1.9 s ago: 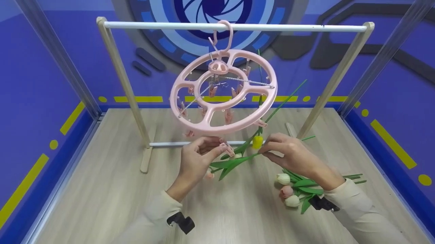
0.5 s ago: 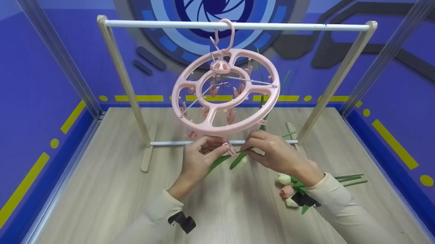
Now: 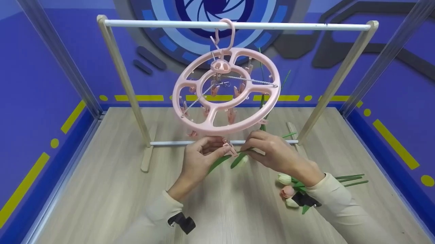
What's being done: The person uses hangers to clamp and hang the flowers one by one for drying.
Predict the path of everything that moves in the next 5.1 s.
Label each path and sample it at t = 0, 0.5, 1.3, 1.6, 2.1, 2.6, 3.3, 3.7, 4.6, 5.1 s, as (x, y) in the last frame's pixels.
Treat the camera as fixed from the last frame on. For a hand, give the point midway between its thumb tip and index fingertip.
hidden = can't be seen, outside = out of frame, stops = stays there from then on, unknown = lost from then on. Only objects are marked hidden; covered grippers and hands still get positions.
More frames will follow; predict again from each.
pale pink tulip: (238, 152) (244, 152) (257, 147) (259, 146) (259, 145) (263, 142) (258, 135) (260, 136) (256, 136) (256, 136)
left hand: (229, 147) (211, 145) (206, 141) (216, 141) (219, 140) (222, 146) (223, 150) stops
right hand: (246, 156) (254, 153) (272, 145) (275, 143) (277, 143) (279, 141) (289, 135) (309, 128) (319, 158) (323, 176)

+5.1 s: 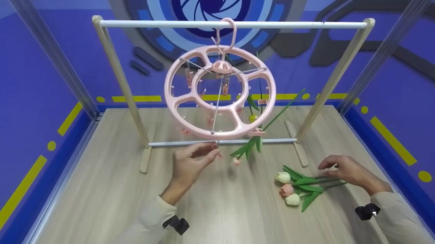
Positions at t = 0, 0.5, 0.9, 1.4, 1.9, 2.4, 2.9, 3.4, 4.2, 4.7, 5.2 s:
white tulip: (317, 180) (317, 180) (317, 180) (318, 180) (316, 171) (307, 166) (290, 168) (267, 166) (241, 161) (237, 159) (236, 159)
left hand: (219, 151) (219, 151) (219, 151) (220, 152) (219, 150) (219, 150) (221, 148) (225, 148) (229, 149) stops
right hand: (322, 173) (324, 185) (325, 185) (327, 185) (330, 175) (319, 167) (302, 169) (280, 166) (254, 158) (249, 159) (247, 159)

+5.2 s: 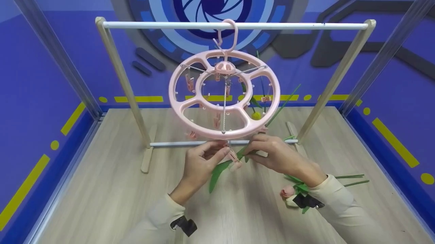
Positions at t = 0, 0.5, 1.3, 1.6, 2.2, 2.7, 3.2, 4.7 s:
white tulip: (236, 158) (241, 158) (255, 152) (259, 150) (261, 150) (261, 149) (261, 148) (250, 141)
left hand: (230, 150) (219, 146) (201, 142) (206, 142) (215, 143) (215, 146) (215, 143) (216, 147)
right hand: (248, 160) (252, 158) (268, 150) (272, 147) (273, 147) (273, 148) (276, 146) (315, 149)

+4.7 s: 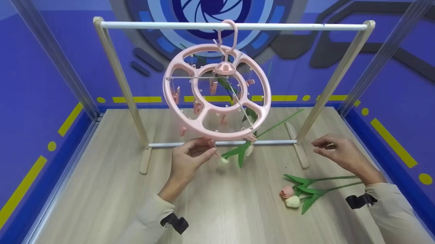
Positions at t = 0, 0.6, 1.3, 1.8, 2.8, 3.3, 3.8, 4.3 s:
pink tulip: (313, 180) (313, 180) (313, 180) (316, 180) (307, 171) (289, 166) (268, 163) (251, 160)
left hand: (215, 148) (216, 148) (216, 148) (215, 149) (217, 148) (218, 148) (221, 148) (224, 150)
right hand: (314, 150) (322, 165) (326, 181) (332, 183) (323, 171) (306, 164) (285, 160) (268, 157)

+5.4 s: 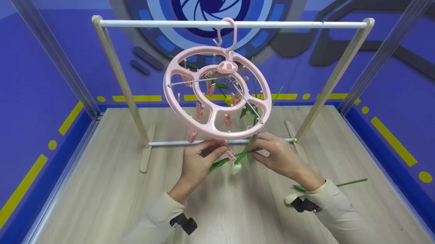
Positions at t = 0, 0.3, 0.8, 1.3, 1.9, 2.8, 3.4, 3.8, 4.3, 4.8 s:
pink tulip: (237, 156) (237, 156) (237, 156) (236, 156) (240, 155) (255, 151) (256, 150) (250, 144) (250, 140) (249, 138)
left hand: (229, 148) (228, 148) (228, 148) (228, 148) (216, 151) (216, 142) (222, 140) (221, 142) stops
right hand: (251, 156) (250, 157) (249, 157) (248, 157) (255, 154) (271, 148) (273, 149) (278, 146) (292, 141) (309, 136)

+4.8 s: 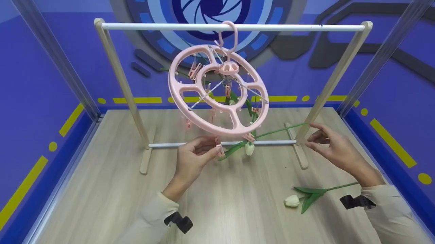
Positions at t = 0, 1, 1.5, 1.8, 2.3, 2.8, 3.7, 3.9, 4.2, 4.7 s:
white tulip: (324, 190) (324, 190) (324, 190) (324, 190) (326, 191) (324, 192) (286, 169) (278, 165) (264, 161) (247, 159)
right hand: (309, 137) (328, 173) (334, 184) (337, 185) (343, 189) (342, 191) (305, 169) (296, 165) (283, 160) (267, 157)

